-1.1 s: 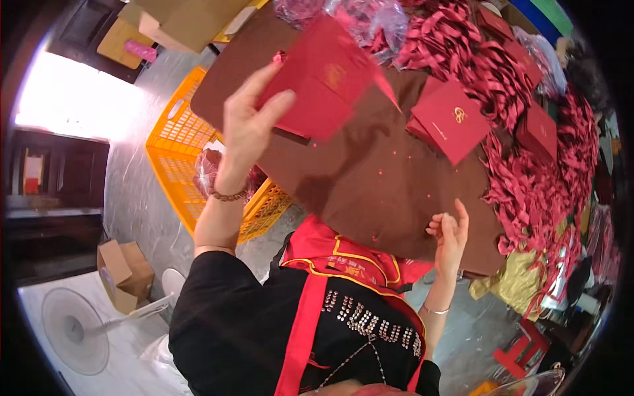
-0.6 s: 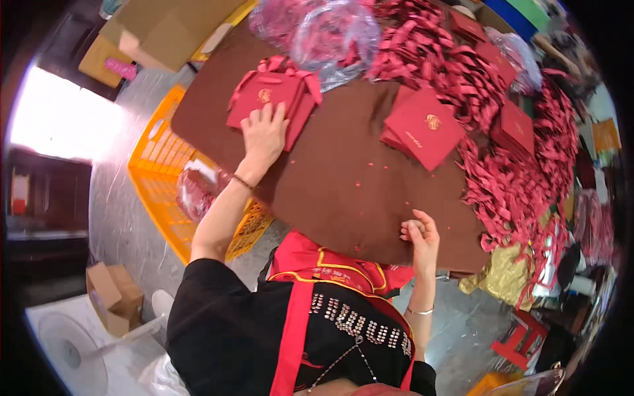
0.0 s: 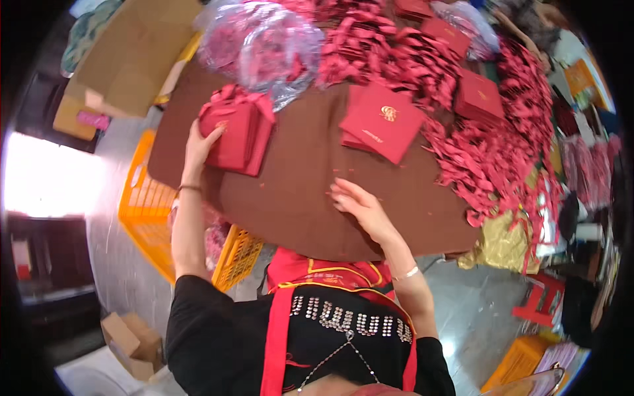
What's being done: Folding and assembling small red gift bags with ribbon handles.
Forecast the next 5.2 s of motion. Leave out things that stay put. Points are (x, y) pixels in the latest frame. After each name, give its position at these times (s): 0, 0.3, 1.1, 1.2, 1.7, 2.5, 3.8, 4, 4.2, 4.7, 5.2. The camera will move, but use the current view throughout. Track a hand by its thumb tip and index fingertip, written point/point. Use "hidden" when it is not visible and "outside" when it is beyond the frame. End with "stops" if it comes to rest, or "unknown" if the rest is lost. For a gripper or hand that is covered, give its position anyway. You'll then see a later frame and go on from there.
red gift bag with ribbon handles: (228, 134) (246, 141) (277, 126) (283, 122) (289, 133) stops
stack of red gift bags with ribbon handles: (258, 142) (265, 126) (284, 102) (288, 97) stops
clear plastic bag of red ribbons: (262, 48) (262, 48) (262, 48) (262, 48) (263, 29) (274, 22) (264, 25) stops
flat red gift bag without handles: (383, 121) (383, 121) (383, 121) (383, 121) (383, 121) (383, 121) (419, 155) (413, 172) (411, 190) (391, 209) (409, 220)
left hand: (223, 126)/(206, 113) (241, 129)/(228, 113) (269, 112)/(246, 99) (273, 107)/(250, 94) (249, 62)/(279, 49) (254, 50)/(266, 30) (385, 133)/(384, 114) (405, 147)/(409, 125) (413, 170)/(416, 155) (407, 188)/(409, 180) (409, 186)/(418, 174)
right hand: (342, 197)/(341, 178) (254, 145)/(266, 122) (294, 168)/(303, 143) (301, 169)/(312, 144) (332, 184)/(331, 170) (379, 188)/(373, 179) (434, 168)/(441, 162) (426, 180)/(432, 173) (434, 191)/(434, 187) (418, 191)/(430, 174) (420, 219)/(425, 212)

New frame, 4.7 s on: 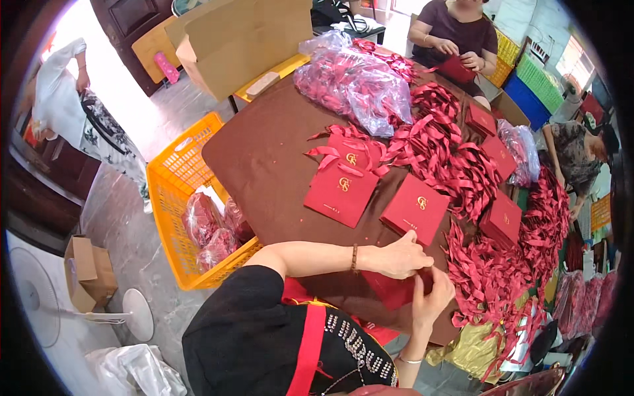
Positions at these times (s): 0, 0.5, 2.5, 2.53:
flat red gift bag without handles: (396, 285) (407, 298) (412, 315) (412, 312)
left hand: (414, 274)/(420, 268) (419, 272)/(429, 265) (452, 255)/(474, 263) (452, 252)/(475, 263)
right hand: (422, 279)/(438, 269) (414, 302)/(421, 298) (418, 321)/(421, 318) (418, 319)/(421, 316)

